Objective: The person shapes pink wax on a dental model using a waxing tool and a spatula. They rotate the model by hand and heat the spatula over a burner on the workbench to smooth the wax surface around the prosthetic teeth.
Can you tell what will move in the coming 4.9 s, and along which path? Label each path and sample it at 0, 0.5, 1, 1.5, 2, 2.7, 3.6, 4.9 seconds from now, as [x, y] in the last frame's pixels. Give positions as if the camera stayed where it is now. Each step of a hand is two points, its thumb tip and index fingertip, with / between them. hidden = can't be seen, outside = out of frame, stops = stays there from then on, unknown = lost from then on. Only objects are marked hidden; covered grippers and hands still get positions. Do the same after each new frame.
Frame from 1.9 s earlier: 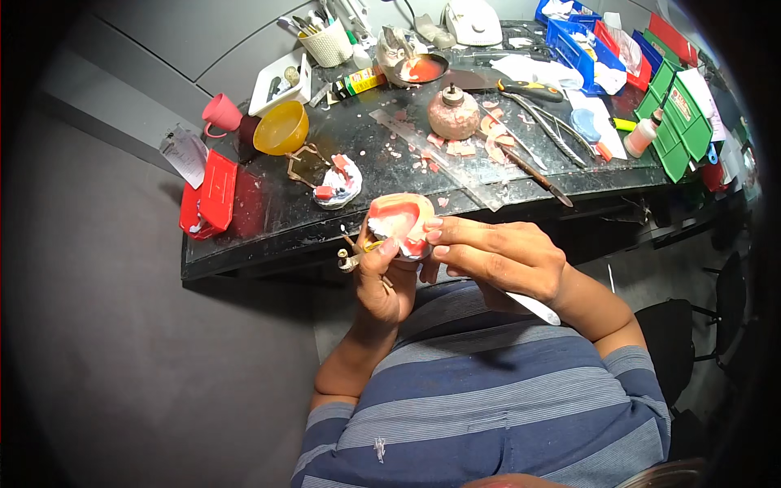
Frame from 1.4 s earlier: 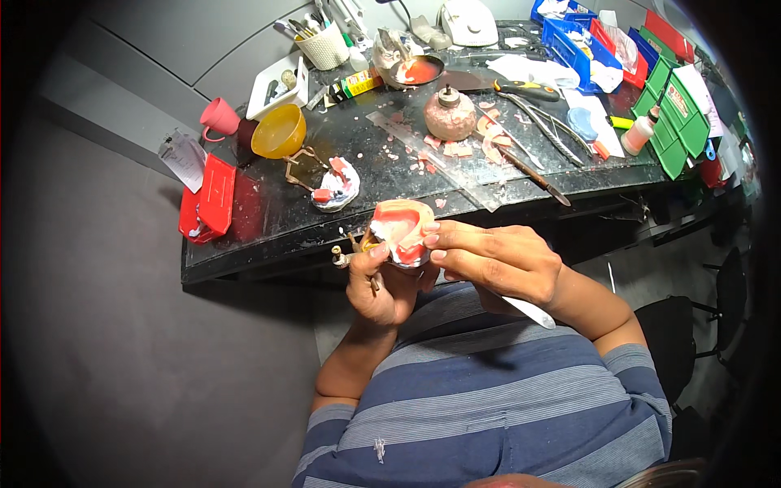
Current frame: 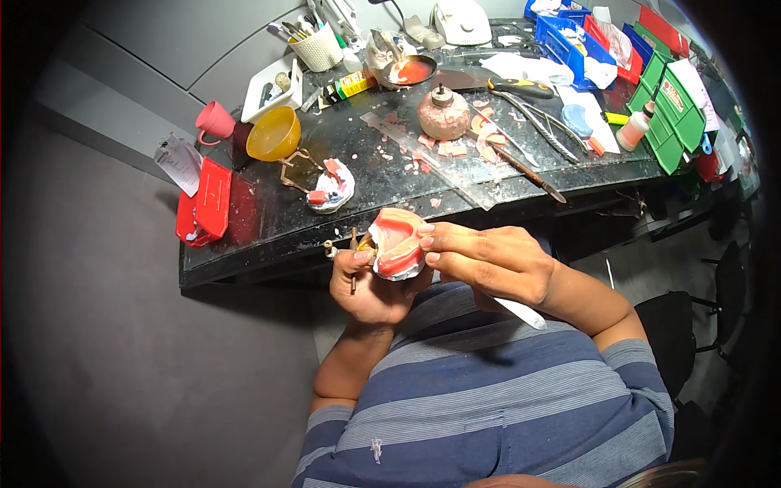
dental model with pink wax rim and brass hinge: [397, 243] [385, 253] [389, 245] [406, 244] [415, 246] [385, 235] [389, 249] [387, 264]
slim metal waxing tool: [508, 305] [536, 289] [506, 308] [484, 224] [481, 193] [506, 307] [508, 312] [514, 323]
left hand: [352, 256]/[398, 218] [331, 246]/[410, 230] [341, 245]/[396, 215] [362, 219]/[427, 215] [377, 217]/[434, 221] [344, 250]/[376, 208] [345, 251]/[384, 220] [348, 247]/[394, 238]
right hand: [450, 274]/[436, 251] [467, 253]/[453, 241] [439, 287]/[423, 265] [446, 220]/[415, 207] [442, 182]/[425, 163] [448, 279]/[428, 257] [445, 277]/[437, 262] [449, 297]/[438, 280]

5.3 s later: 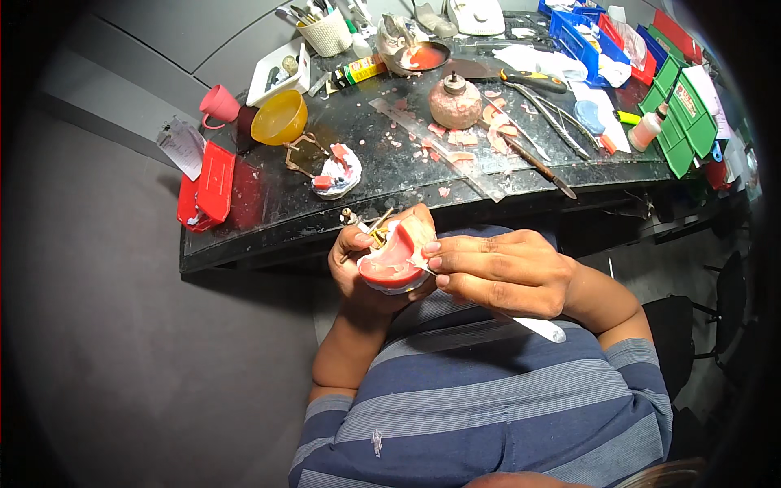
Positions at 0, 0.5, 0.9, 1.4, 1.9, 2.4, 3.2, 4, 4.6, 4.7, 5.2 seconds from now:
dental model with pink wax rim and brass hinge: [394, 256] [396, 264] [397, 270] [401, 288] [397, 282] [403, 282] [402, 282] [399, 280] [401, 286] [403, 286] [401, 279]
slim metal waxing tool: [522, 321] [523, 321] [524, 321] [542, 304] [535, 339] [535, 333] [531, 315] [520, 196] [541, 308] [541, 308] [526, 299]
left hand: [356, 232]/[415, 231] [364, 234]/[421, 246] [367, 236]/[416, 252] [362, 250]/[436, 246] [370, 235]/[434, 255] [377, 239]/[429, 262] [372, 244]/[428, 249] [371, 247]/[436, 281] [369, 246]/[450, 264] [383, 250]/[446, 267] [371, 238]/[430, 239]
right hand: [456, 292]/[446, 274] [456, 296]/[448, 277] [456, 298]/[451, 280] [470, 285]/[456, 261] [464, 317]/[452, 302] [464, 311]/[454, 297] [466, 294]/[453, 275] [476, 197]/[466, 183] [468, 298]/[457, 285] [469, 298]/[457, 284] [460, 278]/[451, 260]

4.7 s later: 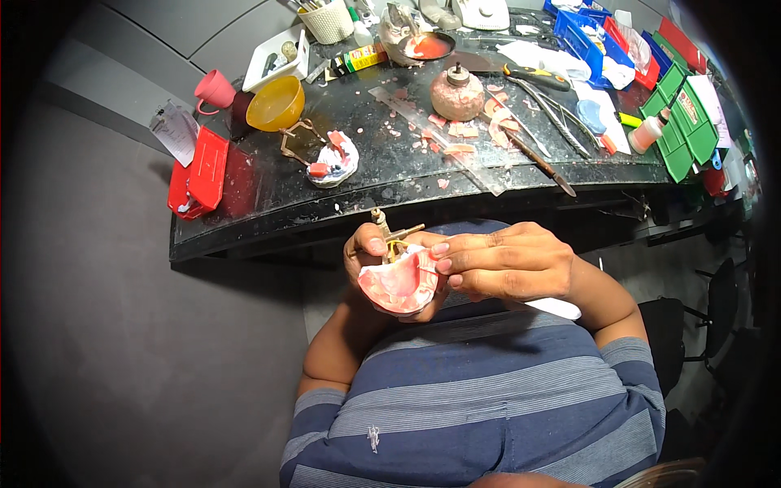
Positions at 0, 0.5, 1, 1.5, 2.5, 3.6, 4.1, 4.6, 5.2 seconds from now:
dental model with pink wax rim and brass hinge: [398, 279] [396, 271] [386, 214] [375, 185] [397, 222] [444, 228] [443, 235] [490, 178] [647, 114]
slim metal waxing tool: [541, 305] [525, 294] [538, 113] [540, 97] [545, 121] stops
wide spatula with black and yellow handle: [505, 70] [505, 70] [505, 70] [505, 70] [505, 70] [505, 70] [505, 70] [505, 70] [481, 67]
left hand: [378, 242]/[443, 261] [365, 230]/[426, 232] [344, 218]/[403, 191] [365, 189]/[354, 145] [404, 268]/[363, 207] [450, 252]/[426, 187] [444, 255]/[428, 200] [488, 176]/[482, 142] [556, 91]/[523, 72]
right hand: [466, 292]/[455, 278] [457, 272]/[449, 253] [513, 118]/[505, 104] [536, 114]/[553, 104] [429, 243]/[413, 169] [465, 236]/[444, 187] [461, 248]/[442, 196] [523, 172]/[483, 129] [682, 134]/[651, 98]

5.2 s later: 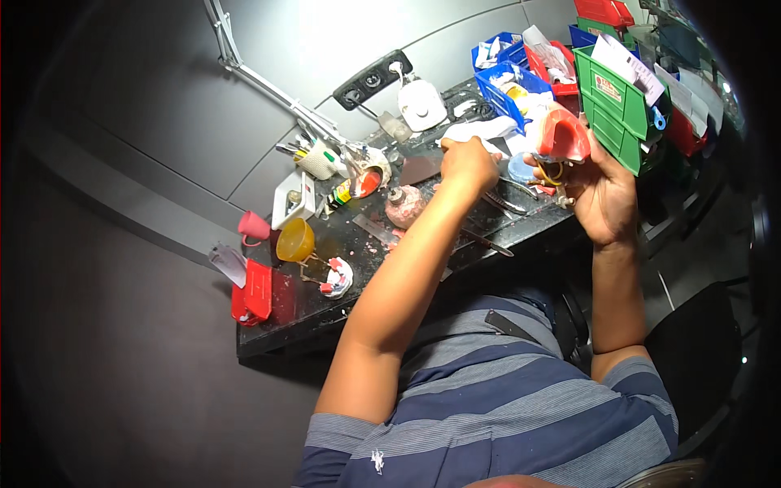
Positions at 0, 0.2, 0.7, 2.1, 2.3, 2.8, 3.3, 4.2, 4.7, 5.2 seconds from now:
dental model with pink wax rim and brass hinge: [560, 137] [558, 137] [544, 154] [445, 183] [441, 169] [439, 161] [439, 160] [437, 152] stops
wide spatula with black and yellow handle: [433, 166] [432, 164] [419, 185] [363, 248] [365, 245] [362, 243] stops
left hand: [499, 156]/[471, 152] [497, 171]/[471, 158] [427, 230]/[410, 193] [351, 280]/[346, 259] [352, 278]/[347, 257] [347, 273]/[342, 253] stops
right hand: [599, 130]/[562, 115] [599, 132]/[556, 120] [579, 130]/[531, 129] [441, 144]/[427, 174] [441, 127]/[425, 161] [447, 121]/[427, 153] [448, 120]/[422, 150] [445, 126]/[412, 152] [444, 124]/[413, 147] [440, 122]/[409, 149]

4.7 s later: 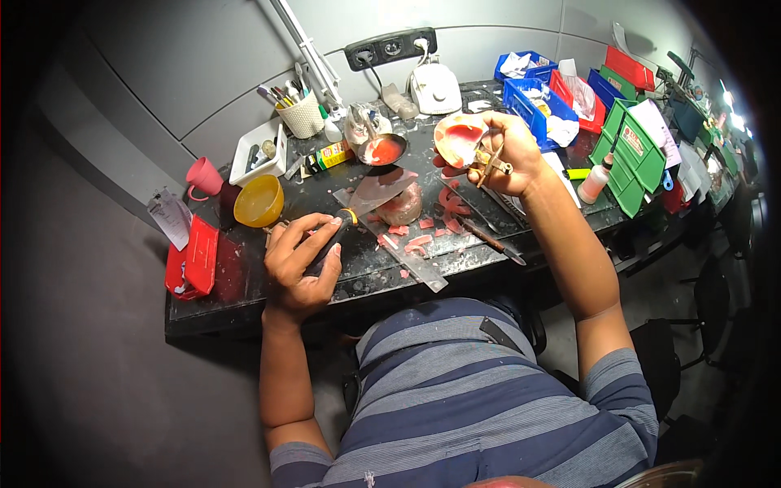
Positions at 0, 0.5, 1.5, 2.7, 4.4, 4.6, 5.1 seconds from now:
dental model with pink wax rim and brass hinge: [463, 142] [461, 141] [463, 133] [483, 133] [472, 126] stops
right hand: [479, 115]/[438, 127] [479, 112]/[438, 127] [477, 104]/[435, 124] [496, 96]/[448, 114] [501, 104]/[459, 113] stops

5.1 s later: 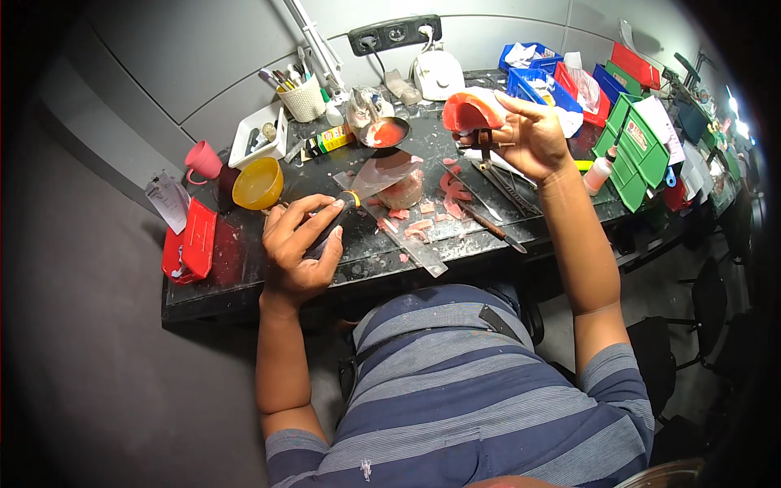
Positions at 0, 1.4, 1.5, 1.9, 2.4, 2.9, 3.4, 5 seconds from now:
dental model with pink wax rim and brass hinge: [473, 112] [461, 119] [461, 119] [460, 119] [455, 126] [454, 127] [454, 127] [460, 124]
right hand: [503, 92]/[462, 98] [477, 128]/[463, 92] [475, 127]/[463, 93] [465, 128]/[462, 92] [459, 137]/[449, 98] [458, 134]/[449, 98] [457, 133]/[449, 98] [477, 105]/[468, 117]

